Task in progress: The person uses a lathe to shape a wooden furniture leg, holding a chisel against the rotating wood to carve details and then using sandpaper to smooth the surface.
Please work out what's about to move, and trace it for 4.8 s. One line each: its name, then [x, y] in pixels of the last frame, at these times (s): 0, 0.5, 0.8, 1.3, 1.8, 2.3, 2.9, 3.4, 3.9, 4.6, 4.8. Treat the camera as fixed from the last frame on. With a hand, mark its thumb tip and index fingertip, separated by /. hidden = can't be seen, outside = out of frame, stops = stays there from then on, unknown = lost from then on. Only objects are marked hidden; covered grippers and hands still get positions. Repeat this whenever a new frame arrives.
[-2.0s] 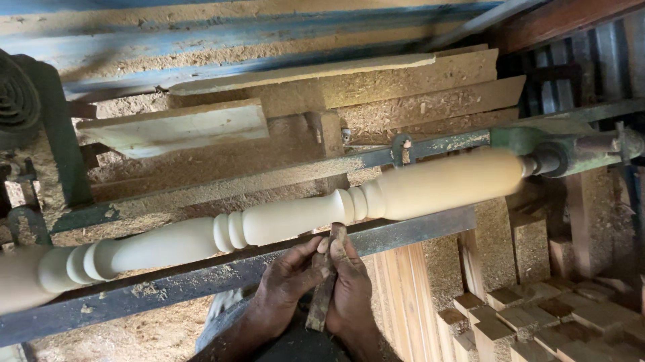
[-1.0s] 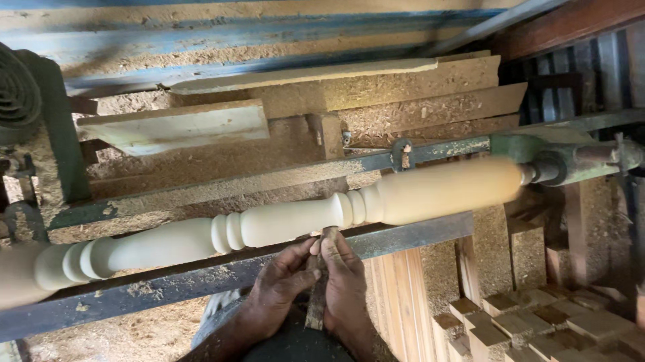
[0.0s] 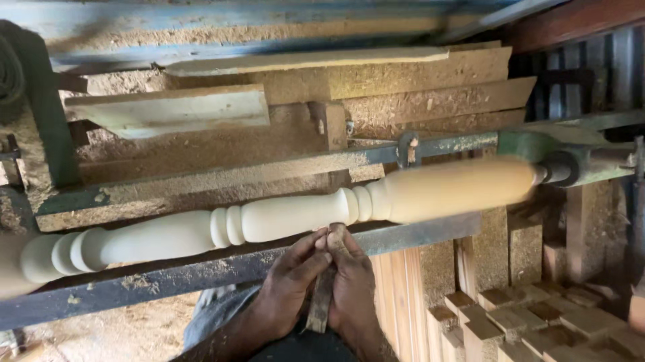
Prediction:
narrow brown sandpaper strip: [324, 283] [319, 285] [316, 287] [314, 286] [319, 288] [313, 288] [292, 261] [286, 199] [295, 198] [289, 193] [284, 194]
left hand: [324, 256]/[335, 238] [318, 258]/[331, 241] [313, 261]/[325, 240] [309, 262]/[321, 240] [320, 262]/[335, 240] [308, 268]/[322, 241] [296, 259]/[296, 232] [297, 200]/[290, 186] [301, 192]/[293, 175] [291, 186]/[281, 170] [287, 187]/[277, 172]
right hand: [334, 239]/[326, 234] [331, 241]/[320, 240] [318, 241]/[308, 247] [315, 244]/[307, 255] [329, 241]/[322, 252] [314, 246]/[308, 253] [281, 279]/[297, 242] [278, 215]/[284, 213] [289, 227]/[299, 213] [285, 228]/[295, 211] [276, 236]/[289, 212]

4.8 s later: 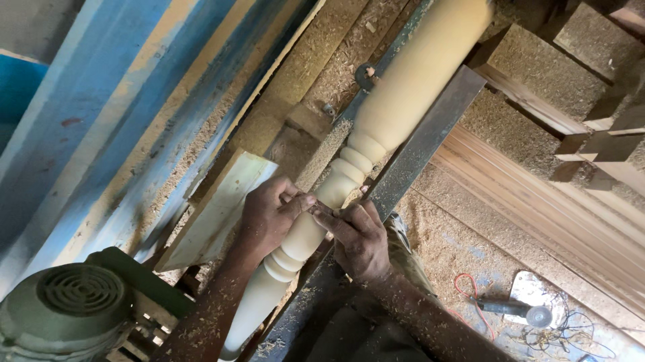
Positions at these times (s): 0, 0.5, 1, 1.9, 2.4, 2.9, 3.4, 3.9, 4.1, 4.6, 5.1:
narrow brown sandpaper strip: [312, 206] [310, 210] [319, 193] [320, 213] [339, 211] [356, 195] [346, 199] [340, 212] [349, 200] [349, 195] [351, 194]
left hand: [313, 200]/[299, 201] [312, 205]/[296, 205] [323, 189]/[307, 188] [320, 214]/[307, 209] [322, 208]/[323, 206] [342, 198]/[351, 184] [327, 204]/[333, 195] [321, 214]/[322, 207] [329, 200]/[339, 195] [332, 201]/[335, 194] [337, 202]/[340, 190]
right hand: [339, 231]/[318, 211] [330, 232]/[315, 216] [335, 217]/[326, 201] [342, 248]/[327, 224] [348, 242]/[341, 216] [372, 202]/[373, 199] [366, 216]/[364, 202] [350, 227]/[353, 217] [363, 213]/[364, 203] [366, 216]/[362, 193] [363, 206]/[366, 188]

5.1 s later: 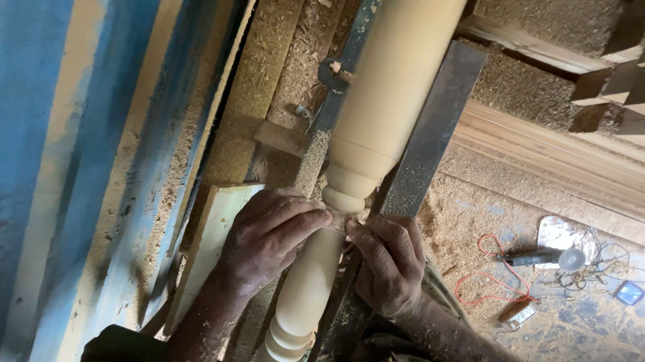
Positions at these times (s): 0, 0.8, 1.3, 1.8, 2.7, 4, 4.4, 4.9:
narrow brown sandpaper strip: [338, 221] [325, 226] [335, 237] [342, 230] [339, 240] [352, 225] [343, 218] [331, 234]
left hand: [324, 228]/[324, 216] [311, 235]/[314, 226] [327, 238]/[308, 230] [330, 219]/[311, 219] [326, 233]/[306, 230] [341, 229]/[328, 227] [303, 221]/[326, 213] [311, 238]/[315, 233]
right hand: [354, 235]/[353, 219] [340, 240]/[341, 227] [336, 246]/[356, 242] [348, 233]/[367, 235] [346, 240]/[367, 246] [363, 233]/[378, 238] [369, 226]/[363, 219] [357, 246]/[350, 233]

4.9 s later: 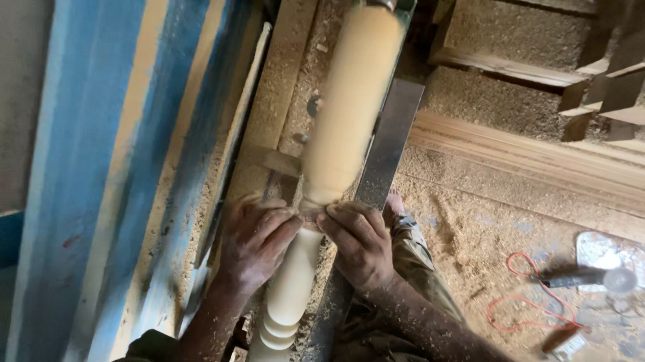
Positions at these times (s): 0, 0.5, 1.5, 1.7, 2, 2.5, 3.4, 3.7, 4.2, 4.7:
narrow brown sandpaper strip: [310, 218] [317, 217] [316, 213] [315, 214] [315, 221] [320, 209] [321, 201] stops
left hand: [298, 226]/[299, 219] [309, 217]/[302, 218] [303, 219]/[308, 216] [306, 219]/[308, 219] [303, 226]/[302, 223] [313, 196]/[307, 203] [307, 212]/[314, 208] [307, 211]/[315, 199] stops
right hand: [333, 227]/[321, 212] [326, 223]/[335, 219] [338, 233]/[325, 209] [323, 225]/[319, 214] [324, 225]/[320, 212] [338, 214]/[339, 208] [349, 216]/[340, 198] [338, 207]/[335, 197] [347, 212]/[334, 189] [342, 217]/[332, 196]

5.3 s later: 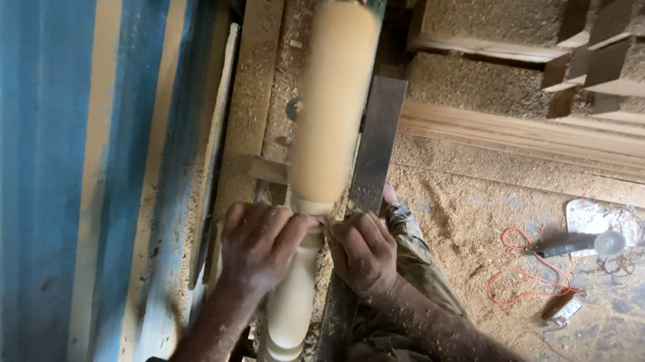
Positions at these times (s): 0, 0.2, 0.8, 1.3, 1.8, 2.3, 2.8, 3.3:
narrow brown sandpaper strip: [317, 223] [320, 223] [319, 224] [312, 230] [315, 236] [310, 239] [312, 246] [328, 231]
left hand: [311, 221]/[299, 220] [319, 219]/[304, 225] [307, 215]/[308, 212] [292, 237]/[303, 227] [293, 245]/[303, 232] [297, 256]/[303, 241] [305, 251]/[305, 247] [327, 239]/[321, 225]
right hand: [327, 229]/[334, 229] [330, 227]/[333, 224] [329, 230]/[331, 227] [330, 230]/[323, 222] [333, 238]/[324, 233] [341, 249]/[319, 245] [327, 256]/[319, 251] [332, 236]/[340, 234]

